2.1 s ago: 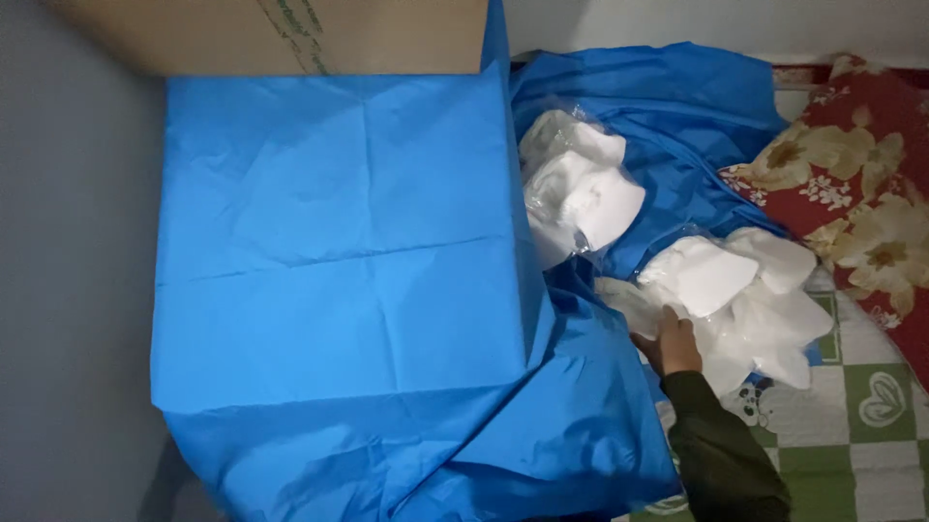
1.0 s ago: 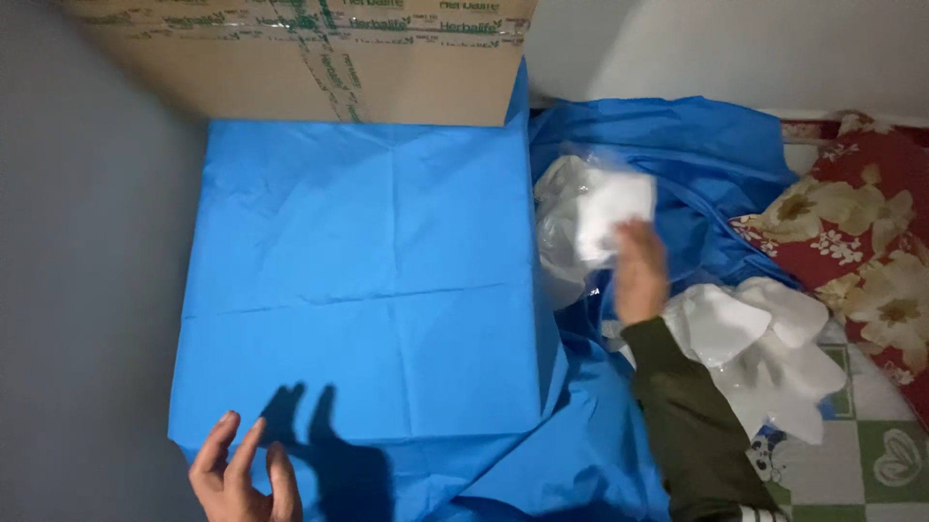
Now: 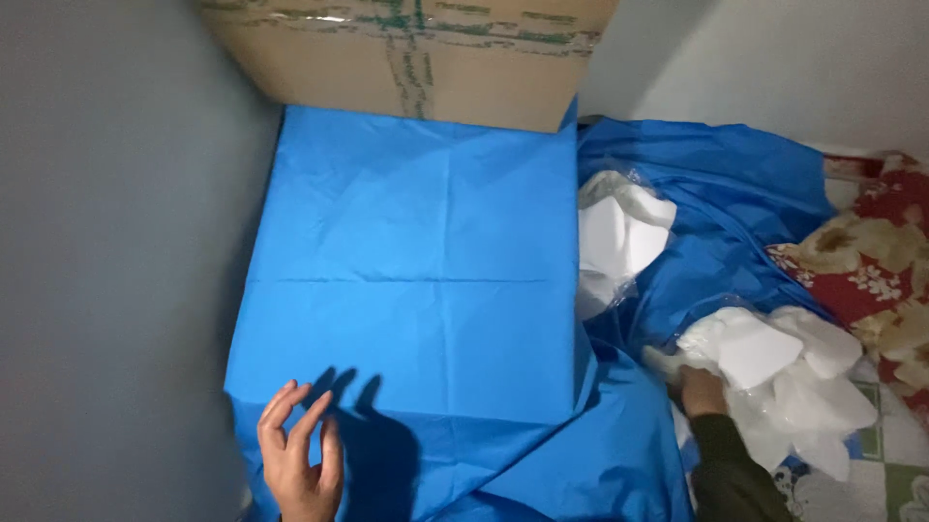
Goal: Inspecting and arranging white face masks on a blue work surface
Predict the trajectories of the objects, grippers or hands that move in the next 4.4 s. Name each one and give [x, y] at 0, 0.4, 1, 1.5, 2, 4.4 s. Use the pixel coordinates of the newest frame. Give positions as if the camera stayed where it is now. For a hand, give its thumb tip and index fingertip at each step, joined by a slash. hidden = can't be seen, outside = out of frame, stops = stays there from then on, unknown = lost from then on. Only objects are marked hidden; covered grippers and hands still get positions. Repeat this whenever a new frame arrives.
clear plastic bag: [671, 370] [665, 291] [486, 262] [435, 310] [457, 293] [340, 171]
stack of white masks: [671, 370] [654, 309] [469, 282] [418, 315] [441, 307] [484, 205]
left hand: [323, 419]/[327, 398] [432, 372]/[426, 323] [440, 363]/[416, 309] [408, 331]/[399, 299] [407, 277]/[407, 271] [470, 512]/[455, 521]
right hand: [679, 382]/[685, 380] [677, 319]/[700, 290] [489, 293]/[511, 254] [492, 341]/[530, 245] [475, 319]/[492, 270] [536, 205]/[569, 163]

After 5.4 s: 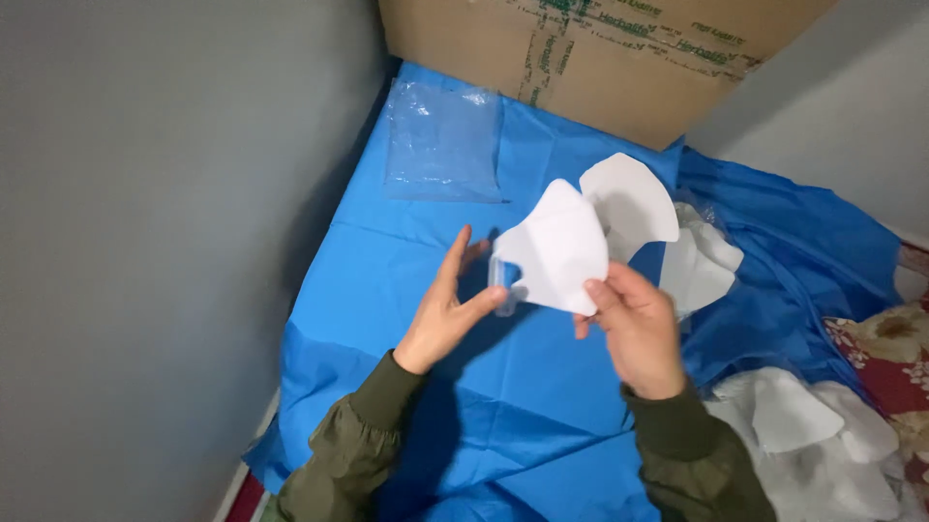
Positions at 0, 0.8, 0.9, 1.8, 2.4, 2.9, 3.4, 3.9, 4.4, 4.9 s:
white face mask: [555, 251] [516, 262] [517, 262] [518, 268] [518, 268] hidden hidden hidden hidden hidden
white face mask: [633, 200] [633, 200] [633, 200] [632, 192] [589, 241] [522, 261] stops
left hand: [506, 290]/[467, 228] [440, 266]/[452, 258] [447, 267]/[452, 255] [449, 261]/[448, 251] [462, 268]/[452, 220] [457, 276]/[463, 260] [448, 271]/[458, 261] [460, 267]/[457, 251] [452, 262]/[450, 248] [453, 262]/[452, 248]
right hand: [589, 283]/[584, 261] [543, 295]/[540, 272] [542, 296]/[543, 271] [640, 223]/[678, 187] [631, 267]/[628, 253] [565, 277]/[563, 245] [552, 279]/[546, 260] [621, 242]/[624, 223] [641, 217]/[675, 186] [667, 210]/[669, 191]

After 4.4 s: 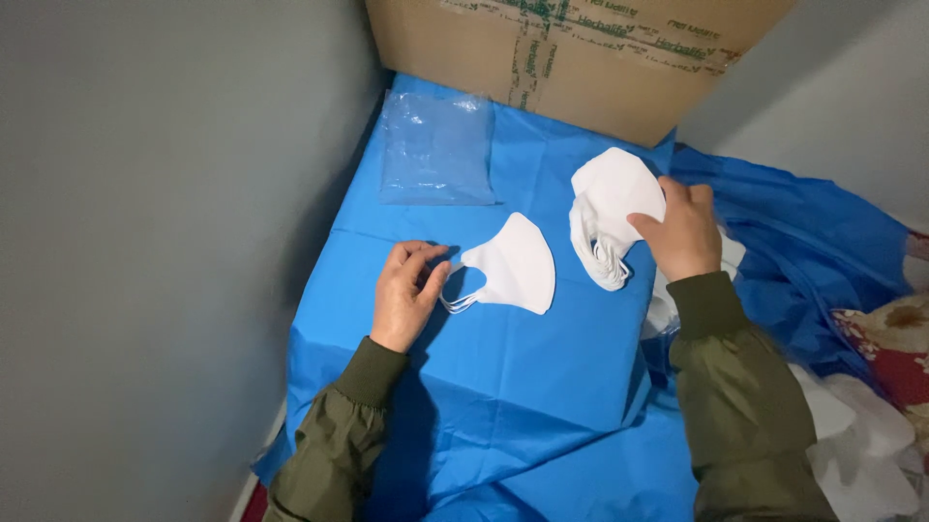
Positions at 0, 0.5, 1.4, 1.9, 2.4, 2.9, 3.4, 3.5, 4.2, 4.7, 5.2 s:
white face mask: [621, 193] [616, 197] [517, 263] [509, 263] [511, 265] [511, 265] [511, 265] [511, 265] hidden hidden hidden
white face mask: hidden hidden [622, 196] [622, 196] [622, 196] [619, 195] [601, 202] [585, 209] [514, 264] stops
left hand: [446, 265]/[444, 252] [447, 265]/[446, 252] [458, 275]/[461, 256] [448, 275]/[456, 259] [455, 267]/[450, 250] [452, 263]/[450, 249] [455, 263]/[447, 240] [455, 265]/[439, 227] [454, 282]/[456, 260] [446, 272]/[450, 260] [454, 262]/[447, 247]
right hand: [631, 215]/[665, 183] [655, 206]/[656, 188] [562, 279]/[563, 246] [549, 282]/[539, 260] [641, 218]/[664, 190] [635, 220]/[665, 188] [643, 216]/[647, 205] [631, 228]/[631, 215] [553, 280]/[551, 247] [545, 281]/[539, 262] [635, 217]/[667, 181]

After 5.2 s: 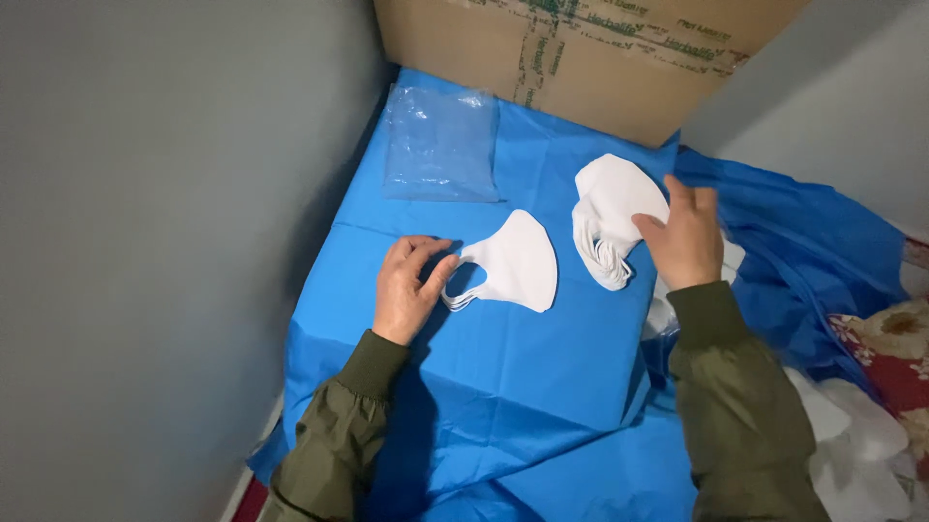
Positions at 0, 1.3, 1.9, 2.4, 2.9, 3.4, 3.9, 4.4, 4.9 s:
white face mask: [623, 196] [617, 195] [542, 255] [519, 259] stops
left hand: [456, 259]/[450, 244] [456, 259]/[450, 247] [482, 285]/[449, 213] [460, 275]/[462, 254] [451, 272]/[455, 257] [460, 262]/[450, 242] stops
right hand: [638, 218]/[671, 183] [636, 221]/[656, 184] [593, 258]/[598, 241] [560, 270]/[560, 243] [552, 270]/[543, 252] [665, 203]/[667, 189] [634, 217]/[666, 185] [652, 208]/[665, 190] [636, 213]/[659, 198]

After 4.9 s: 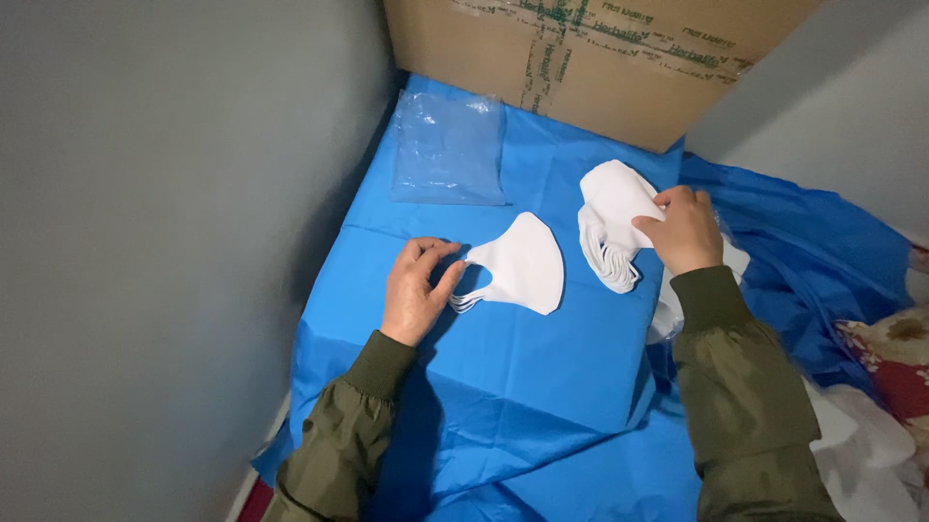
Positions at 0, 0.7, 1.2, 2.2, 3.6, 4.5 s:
white face mask: [623, 202] [622, 204] [547, 248] [519, 264] stops
white face mask: hidden hidden [629, 203] [629, 203] [621, 201] [593, 215]
left hand: [463, 263]/[457, 248] [464, 264]/[457, 248] [510, 285]/[498, 233] [455, 273]/[462, 259] [469, 267]/[461, 251] [467, 263]/[455, 232]
right hand: [639, 217]/[662, 203] [638, 219]/[660, 197] [581, 271]/[581, 229] [555, 278]/[549, 259] [635, 220]/[665, 196] [641, 233]/[630, 221]

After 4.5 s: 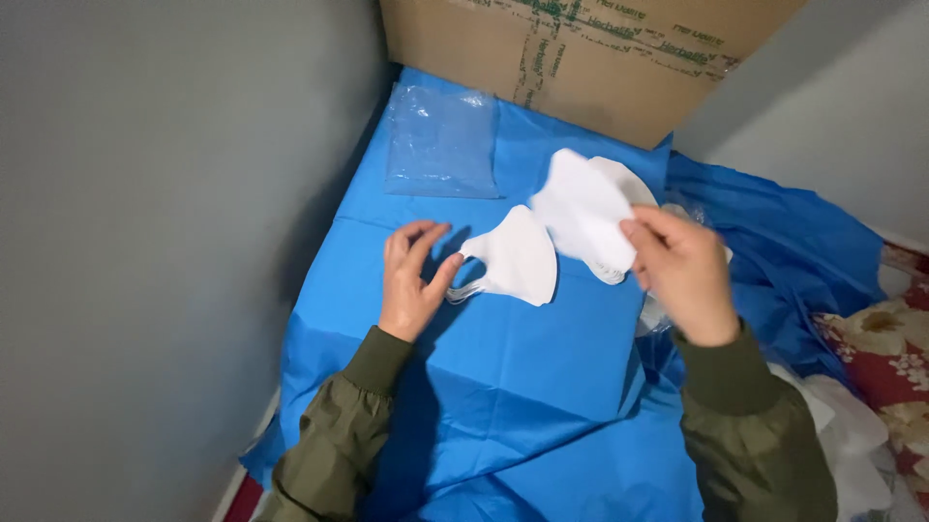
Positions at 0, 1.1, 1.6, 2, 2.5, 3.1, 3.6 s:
white face mask: [585, 209] [510, 256] [516, 256] [516, 256] [516, 256] hidden hidden
white face mask: hidden [617, 197] [617, 197] [616, 196] [614, 198] [522, 247] [513, 258]
left hand: [460, 257]/[449, 226] [448, 260]/[458, 251] [465, 265]/[457, 240] [462, 264]/[457, 243] [463, 263]/[457, 241] [462, 252]/[463, 224] [455, 271]/[460, 248]
right hand: [632, 227]/[621, 215] [547, 270]/[539, 250] [628, 221]/[639, 198] [624, 219]/[654, 184] [644, 207]/[651, 201] [563, 269]/[570, 230] [548, 275]/[543, 244]

